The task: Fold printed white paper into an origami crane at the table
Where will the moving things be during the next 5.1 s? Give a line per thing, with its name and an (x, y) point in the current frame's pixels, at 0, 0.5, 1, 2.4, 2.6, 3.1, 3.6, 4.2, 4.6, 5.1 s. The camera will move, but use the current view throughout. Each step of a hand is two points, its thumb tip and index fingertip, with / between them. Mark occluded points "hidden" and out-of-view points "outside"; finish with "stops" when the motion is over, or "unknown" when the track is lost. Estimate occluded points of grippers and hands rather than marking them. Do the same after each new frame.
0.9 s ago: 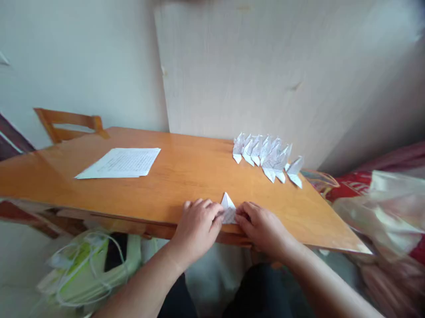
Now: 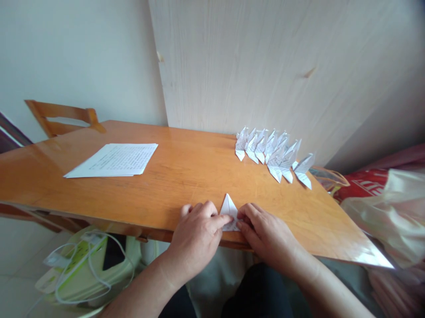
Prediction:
partly folded white paper: (228, 214) (230, 216) (231, 215) (230, 214) (229, 214) (229, 215) (229, 215) (230, 216) (228, 218) (240, 223)
left hand: (220, 225)/(233, 222) (219, 225)/(234, 221) (222, 223)/(233, 221) (217, 221)/(232, 221) (217, 218)/(233, 222) (218, 222)/(235, 225) (221, 223)/(234, 224) (220, 225)/(233, 223) (228, 246)/(232, 229) (239, 230)/(238, 225)
right hand: (243, 224)/(242, 224) (250, 219)/(244, 220) (240, 247)/(231, 233) (236, 251)/(226, 238) (236, 248)/(228, 242) (238, 251)/(228, 241) (224, 261)/(223, 237) (254, 246)/(250, 239) (240, 249)/(235, 229) (249, 232)/(242, 227)

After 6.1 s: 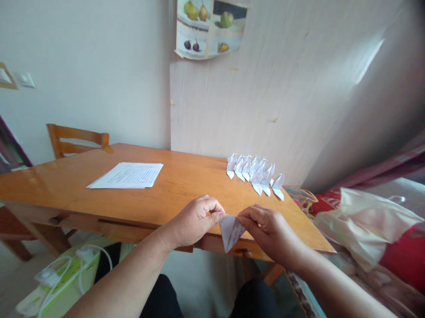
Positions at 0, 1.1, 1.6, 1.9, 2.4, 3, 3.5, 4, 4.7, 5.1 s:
partly folded white paper: (230, 231) (232, 212) (234, 215) (226, 222) (226, 226) (225, 219) stops
left hand: (224, 213)/(221, 220) (228, 212)/(227, 214) (222, 210)/(224, 206) (216, 226)/(221, 216) (217, 238)/(219, 235) (220, 232)/(220, 232) (219, 223)/(214, 228) (218, 222)/(213, 226) (219, 222)/(220, 220) (221, 222)/(227, 222)
right hand: (241, 219)/(241, 228) (236, 222)/(240, 207) (245, 222)/(238, 212) (236, 235)/(231, 227) (234, 242)/(230, 239) (233, 235)/(231, 236) (234, 224)/(237, 231) (233, 222)/(237, 228) stops

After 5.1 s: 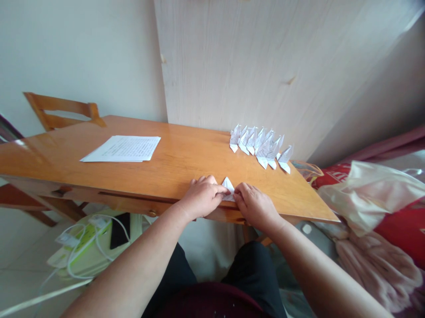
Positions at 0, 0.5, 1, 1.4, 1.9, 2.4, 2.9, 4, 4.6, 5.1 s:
right hand: (237, 195)/(239, 197) (243, 202)/(237, 196) (230, 210)/(227, 204) (227, 213)/(224, 207) (225, 216)/(222, 204) (223, 215)/(219, 202) (226, 216)/(217, 203) (228, 201)/(233, 202) (243, 203)/(247, 203) (247, 206)/(247, 203)

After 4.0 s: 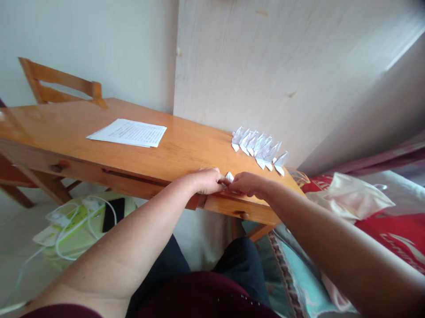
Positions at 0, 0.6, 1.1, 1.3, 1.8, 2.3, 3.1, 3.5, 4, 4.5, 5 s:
partly folded white paper: (229, 179) (232, 184) (232, 184) (231, 184) (229, 187) (247, 202) (252, 229) (252, 229) (244, 227) (240, 231) (237, 214)
left hand: (225, 189)/(231, 188) (224, 189)/(231, 187) (224, 189)/(231, 187) (225, 189)/(231, 187) (222, 199)/(231, 191) (244, 195)/(243, 202) (245, 212)/(225, 220) (239, 211)/(227, 223) (237, 210)/(226, 220) (238, 212)/(227, 222) (227, 198)/(228, 207)
right hand: (230, 192)/(235, 193) (244, 196)/(248, 195) (247, 198)/(248, 195) (246, 195)/(246, 194) (241, 205)/(235, 196) (258, 201)/(250, 196) (259, 209)/(256, 216) (260, 207)/(259, 216) (257, 202)/(251, 219) (252, 205)/(247, 219) (243, 215)/(242, 220)

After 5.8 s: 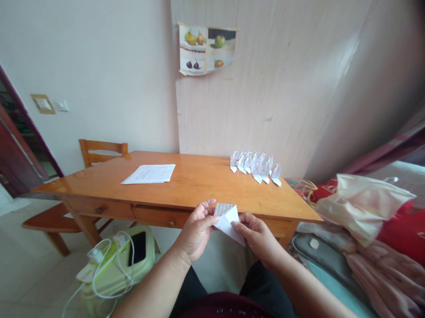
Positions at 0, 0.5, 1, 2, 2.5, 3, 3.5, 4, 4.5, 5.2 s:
partly folded white paper: (228, 222) (226, 215) (223, 221) (225, 221) (221, 194) (222, 194) (220, 185) (220, 185) (220, 188) (218, 189)
left hand: (219, 217)/(215, 202) (229, 218)/(226, 208) (218, 210)/(221, 209) (218, 209)/(216, 203) (217, 187)/(214, 180) (215, 190)/(218, 187) (217, 182)/(220, 179) (213, 180)/(218, 177) (215, 181)/(219, 183) (216, 181)/(219, 183)
right hand: (234, 222)/(235, 227) (234, 226)/(232, 228) (232, 225)/(236, 226) (228, 224)/(230, 231) (242, 202)/(242, 203) (244, 195)/(244, 196) (234, 190)/(233, 190) (224, 177)/(222, 174) (220, 183)/(220, 178) (222, 183)/(220, 183)

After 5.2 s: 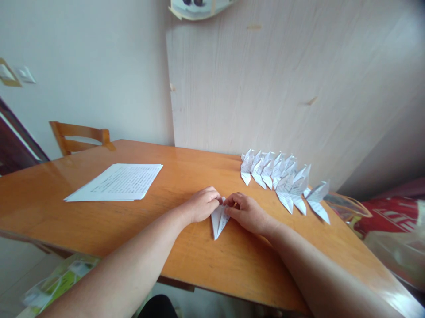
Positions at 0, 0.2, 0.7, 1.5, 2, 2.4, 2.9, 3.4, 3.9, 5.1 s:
partly folded white paper: (220, 219) (219, 218) (222, 217) (222, 216) (223, 214) (224, 211) (225, 213) (225, 211) (224, 213) (227, 205)
left hand: (218, 202)/(223, 207) (219, 201)/(222, 207) (220, 203)/(216, 204) (204, 212)/(219, 212) (206, 211)/(219, 214) unknown
right hand: (228, 210)/(225, 208) (226, 206)/(230, 211) (237, 212)/(233, 208) (242, 218)/(228, 218) (235, 220)/(229, 225) (237, 216)/(232, 219) (239, 215)/(232, 218) (237, 213)/(230, 208) (236, 208)/(235, 210) (233, 202)/(236, 206)

